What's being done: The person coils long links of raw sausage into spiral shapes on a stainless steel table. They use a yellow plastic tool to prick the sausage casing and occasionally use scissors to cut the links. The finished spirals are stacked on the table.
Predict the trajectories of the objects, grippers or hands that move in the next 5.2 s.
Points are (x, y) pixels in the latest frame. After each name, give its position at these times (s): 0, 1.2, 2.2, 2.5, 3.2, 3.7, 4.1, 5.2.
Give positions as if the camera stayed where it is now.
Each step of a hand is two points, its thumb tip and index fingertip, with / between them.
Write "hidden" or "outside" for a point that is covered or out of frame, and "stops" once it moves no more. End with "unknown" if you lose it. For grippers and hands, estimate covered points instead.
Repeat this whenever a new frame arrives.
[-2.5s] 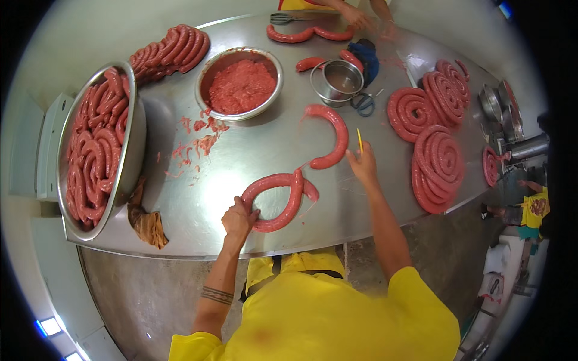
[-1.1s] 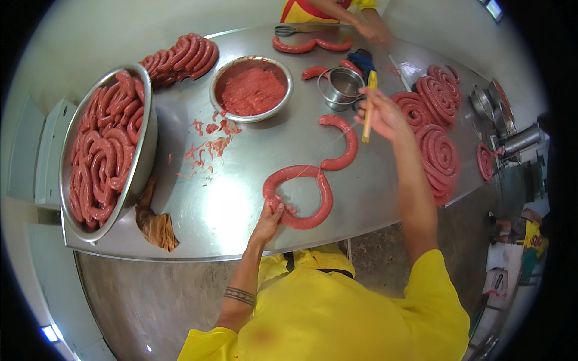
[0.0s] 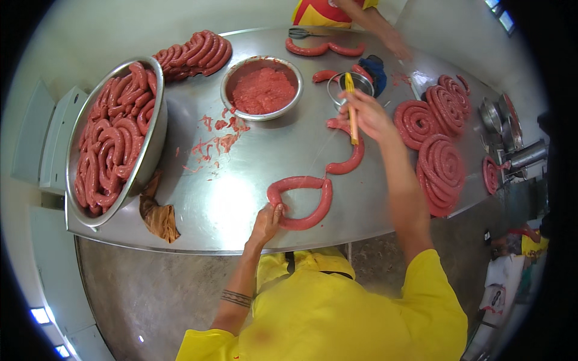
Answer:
yellow plastic netting needle: (352, 109) (318, 187) (339, 224) (273, 188) (351, 192) (232, 192) (338, 145) (412, 108)
chain of three sausage links: (319, 214) (302, 220) (307, 221) (298, 222) (298, 224) (282, 217) (281, 218) (265, 239)
left hand: (278, 204)/(279, 209) (265, 199)/(272, 207) (275, 199)/(281, 202) (258, 206)/(260, 198) (251, 195)/(256, 195) (232, 208)/(235, 207) (237, 203)/(243, 205) (227, 213)/(228, 210)
right hand: (351, 96)/(342, 100) (313, 184)/(309, 189) (333, 219)/(327, 211) (268, 200)/(267, 195) (345, 191)/(340, 189) (233, 200)/(230, 193) (329, 147)/(328, 140) (421, 98)/(416, 100)

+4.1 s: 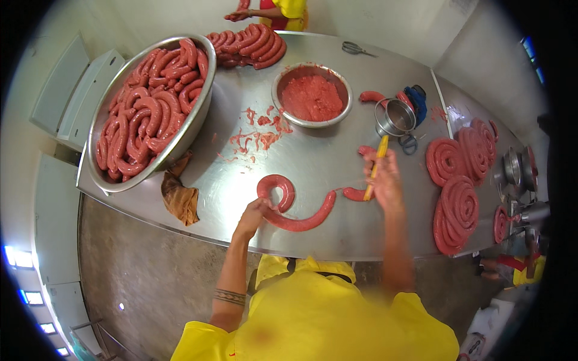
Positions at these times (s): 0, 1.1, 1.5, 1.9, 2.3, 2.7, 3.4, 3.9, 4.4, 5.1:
yellow plastic netting needle: (377, 168) (452, 150) (381, 229) (224, 220) (395, 135) (263, 198) (404, 129) (347, 178) (441, 158) (470, 219)
chain of three sausage links: (305, 225) (284, 242) (282, 249) (274, 244) (271, 244) (264, 243) (269, 245) (322, 236) (355, 212) (374, 207)
left hand: (265, 202)/(271, 204) (253, 209)/(254, 206) (241, 215)/(246, 217) (231, 223)/(230, 217) (230, 212)/(233, 213) (223, 213)/(222, 212) (234, 215)/(237, 216) (290, 243)/(296, 245) (325, 245)/(316, 233) (372, 240)/(373, 245)
right hand: (368, 167)/(368, 161) (462, 143)/(457, 143) (376, 222)/(375, 221) (232, 218)/(227, 209) (393, 119)/(379, 116) (266, 202)/(264, 194) (412, 117)/(402, 124) (332, 187)/(344, 180) (444, 150)/(440, 145) (475, 212)/(472, 210)

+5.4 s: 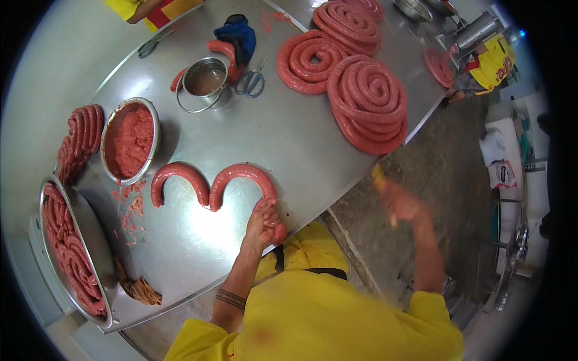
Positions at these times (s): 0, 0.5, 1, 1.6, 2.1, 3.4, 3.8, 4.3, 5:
yellow plastic netting needle: (385, 194) (233, 193) (284, 161) (436, 120) (260, 182) (411, 146) (278, 185) (323, 166) (275, 171)
chain of three sausage links: (247, 171) (215, 182) (240, 193) (248, 171) (237, 164) (255, 159) (245, 161) (273, 185) (263, 174)
left hand: (269, 198)/(275, 199) (231, 197)/(229, 193) (279, 195)/(283, 200) (273, 188)/(275, 193) (258, 188)/(256, 187) (282, 189)/(286, 191) (274, 194)/(275, 192) (298, 207)/(298, 210) (272, 251)/(265, 238)
right hand: (383, 189)/(377, 184) (241, 192)/(232, 183) (278, 152)/(277, 162) (443, 116)/(433, 118) (275, 178)/(270, 170) (367, 151)/(357, 140) (290, 185)/(283, 178) (346, 130)/(340, 134) (279, 180)/(279, 162)

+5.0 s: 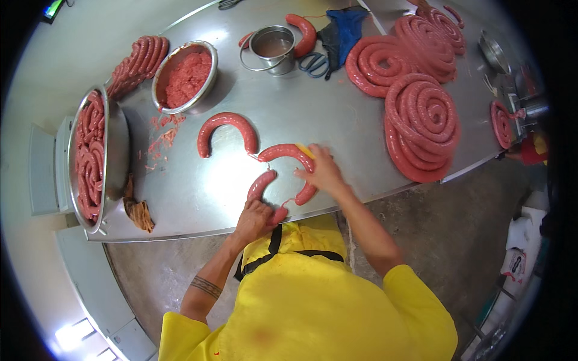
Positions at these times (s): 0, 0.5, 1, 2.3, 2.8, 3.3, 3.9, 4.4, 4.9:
yellow plastic netting needle: (308, 153) (329, 105) (347, 103) (347, 103) (347, 103) (347, 103) (350, 96) (236, 247) (251, 117)
chain of three sausage links: (296, 152) (317, 120) (316, 122) (297, 136) (305, 134) (315, 133) (313, 134) (312, 132) (298, 157)
left hand: (273, 227)/(272, 212) (236, 177)/(223, 160) (233, 192)/(237, 193) (252, 198)/(271, 219) (247, 171)/(247, 189) (223, 177)/(231, 179) (223, 192)/(226, 189) (234, 204)/(240, 204) (231, 204)/(242, 208)
right hand: (309, 163)/(315, 146) (322, 112)/(329, 100) (257, 196)/(256, 197) (248, 225)/(253, 221) (245, 212)/(250, 210) (231, 207)/(235, 207) (351, 105)/(354, 99) (246, 246)/(253, 245) (254, 107)/(251, 111)

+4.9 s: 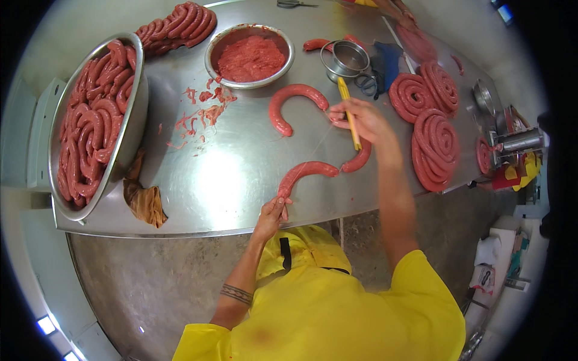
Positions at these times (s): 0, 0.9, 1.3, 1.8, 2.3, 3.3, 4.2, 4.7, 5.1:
yellow plastic netting needle: (350, 114) (270, 184) (375, 147) (267, 173) (416, 138) (355, 182) (373, 142) (214, 180) (328, 102)
chain of three sausage links: (361, 158) (355, 143) (349, 140) (353, 146) (342, 154) (332, 164) (325, 166) (319, 166) (317, 173)
left hand: (284, 198)/(291, 204) (269, 190)/(270, 189) (273, 191)/(270, 195) (245, 192)/(246, 187) (241, 191)/(242, 198) (230, 199)/(233, 200) (231, 194)/(231, 199) (208, 199)/(207, 194) (229, 196)/(229, 200)
right hand: (345, 105)/(336, 108) (268, 183)/(267, 175) (369, 147)/(362, 152) (260, 180)/(255, 174) (404, 139)/(401, 136) (349, 172)/(348, 169) (394, 122)/(389, 129) (221, 188)/(216, 183) (326, 92)/(318, 100)

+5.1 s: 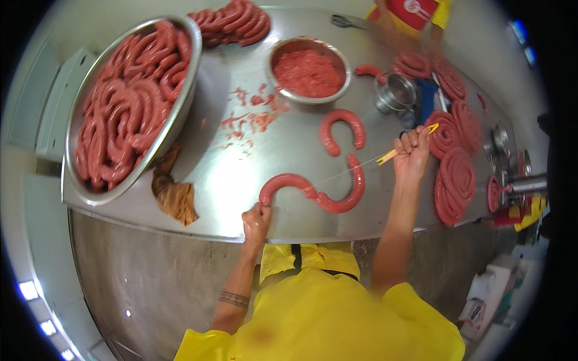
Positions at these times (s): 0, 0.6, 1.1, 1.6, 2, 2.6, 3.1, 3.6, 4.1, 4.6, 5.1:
yellow plastic netting needle: (407, 144) (404, 186) hidden hidden hidden hidden hidden (417, 183) (417, 183) (417, 183) (424, 177)
chain of three sausage links: (355, 194) (353, 193) (369, 189) (370, 191) (370, 191) (370, 191) (369, 186) (358, 178) (359, 175) (363, 179) (320, 177)
blue-handled scissors: (406, 117) (406, 117) (404, 112) (403, 143) (405, 145) (403, 140) (407, 163) (360, 223) (345, 219) (396, 146) (402, 141)
short single sausage: (367, 70) (367, 70) (367, 70) (367, 70) (362, 73) (348, 91) (338, 98) stops
left hand: (269, 205)/(268, 209) (301, 201)/(299, 205) (374, 198)/(370, 187) (357, 72)/(354, 62) (356, 74)/(350, 74) (351, 111)/(352, 105) (327, 145)/(326, 129) (323, 211)/(313, 199) (320, 210)/(317, 209) (328, 169)/(329, 154) (291, 162)/(290, 153)
right hand: (391, 127)/(383, 133) (398, 168)/(401, 169) (396, 114)/(404, 120) (394, 156)/(402, 154) (398, 161)/(407, 161) (397, 151)/(405, 152) (403, 180)/(409, 173) (368, 225)/(362, 239) (348, 215)/(351, 232) (400, 159)/(408, 152) (412, 185)/(419, 177)

